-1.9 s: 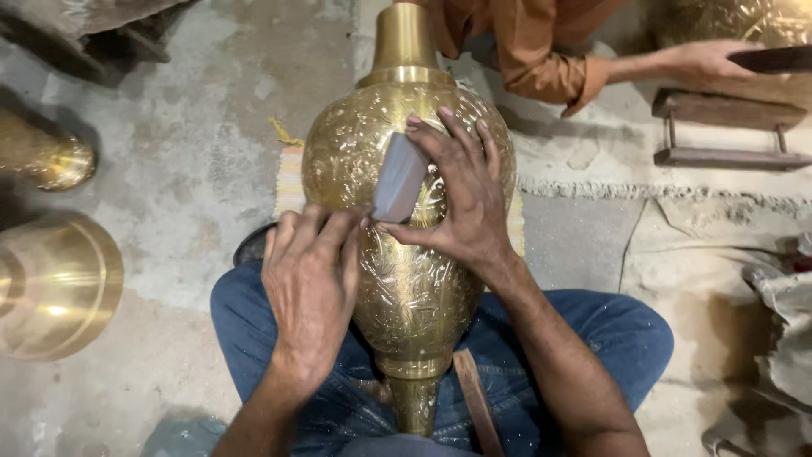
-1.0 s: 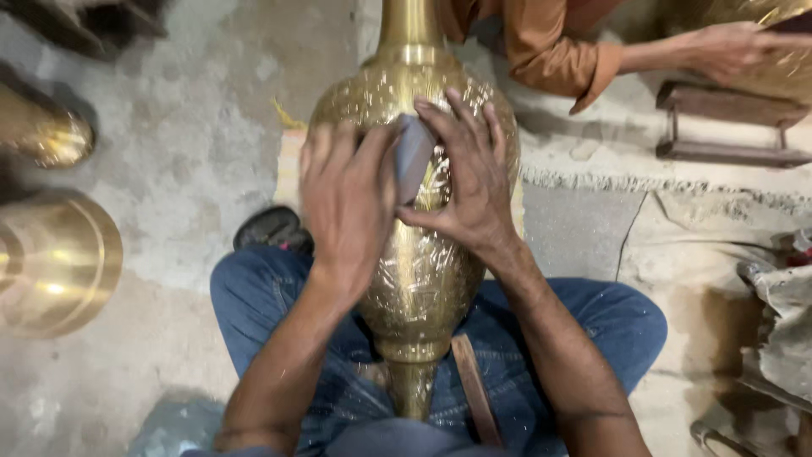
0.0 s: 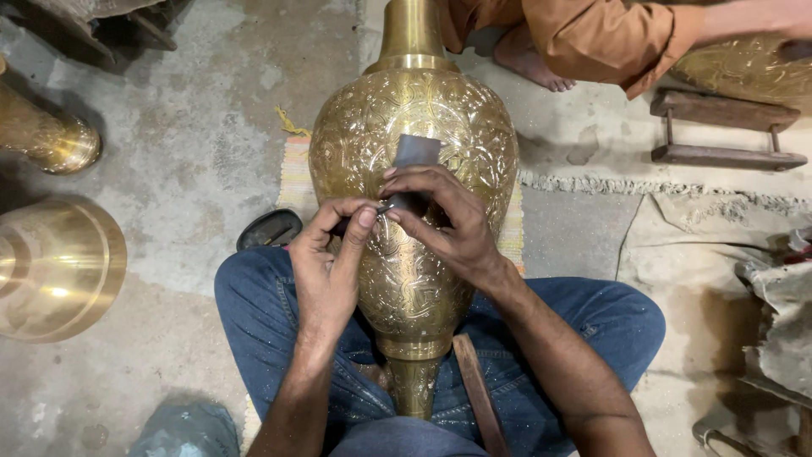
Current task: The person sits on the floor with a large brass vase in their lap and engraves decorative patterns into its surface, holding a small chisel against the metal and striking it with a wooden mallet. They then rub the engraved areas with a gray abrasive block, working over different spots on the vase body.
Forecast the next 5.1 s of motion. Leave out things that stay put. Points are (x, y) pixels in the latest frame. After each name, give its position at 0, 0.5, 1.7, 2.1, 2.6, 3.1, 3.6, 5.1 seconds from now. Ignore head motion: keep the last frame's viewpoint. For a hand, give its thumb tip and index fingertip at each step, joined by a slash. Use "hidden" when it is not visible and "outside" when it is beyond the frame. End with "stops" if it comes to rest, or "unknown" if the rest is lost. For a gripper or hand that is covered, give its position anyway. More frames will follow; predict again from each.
small metal chisel: (358, 218) (361, 214) (361, 214) (360, 212) (361, 213) (339, 212) (369, 189) hidden
left hand: (368, 212)/(371, 206) (376, 212)/(377, 204) (371, 213)/(372, 205) (373, 212)/(371, 203) (372, 216)/(370, 204) (350, 207)/(350, 192) (366, 201)/(368, 178) (371, 217)/(370, 189)
right hand: (391, 220)/(393, 191) (397, 215)/(395, 202) (397, 217)/(394, 203) (397, 217)/(394, 204) (395, 219)/(395, 205) (377, 230)/(370, 179) (382, 223)/(408, 127) (378, 225)/(411, 124)

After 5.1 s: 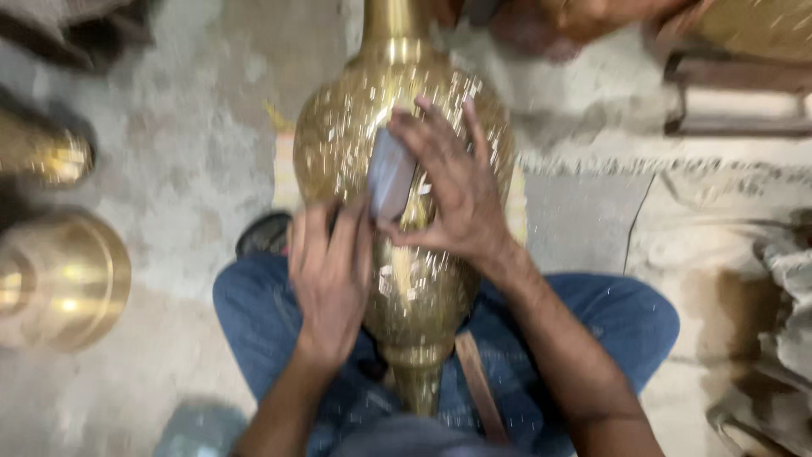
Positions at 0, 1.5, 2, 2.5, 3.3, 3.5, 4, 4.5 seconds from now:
left hand: (363, 220)/(359, 193) (361, 217)/(358, 191) (362, 210)/(359, 185) (360, 211)/(357, 186) (356, 199)/(359, 182) (363, 200)/(362, 175) (362, 215)/(364, 187) (370, 206)/(371, 173)

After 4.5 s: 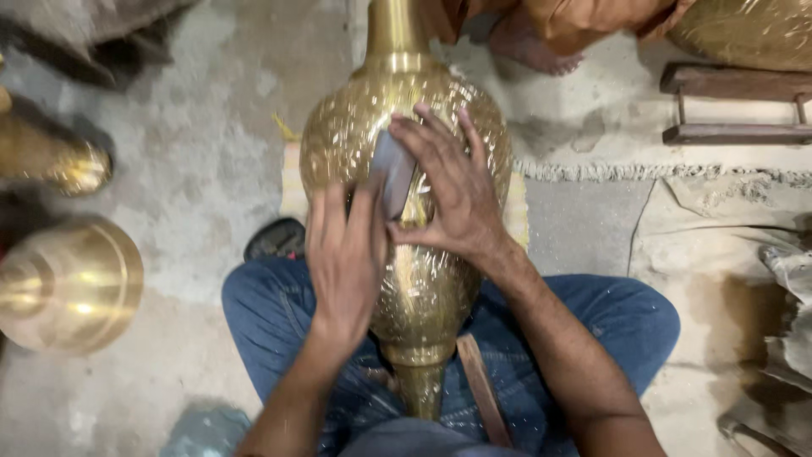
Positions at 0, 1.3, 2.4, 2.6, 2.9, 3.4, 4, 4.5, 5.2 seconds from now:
left hand: (373, 210)/(374, 178) (378, 198)/(375, 172) (377, 190)/(372, 166) (379, 189)/(372, 166) (379, 184)/(372, 161) (380, 188)/(375, 163) (377, 185)/(372, 163) (377, 186)/(371, 164) (373, 182)/(368, 170)

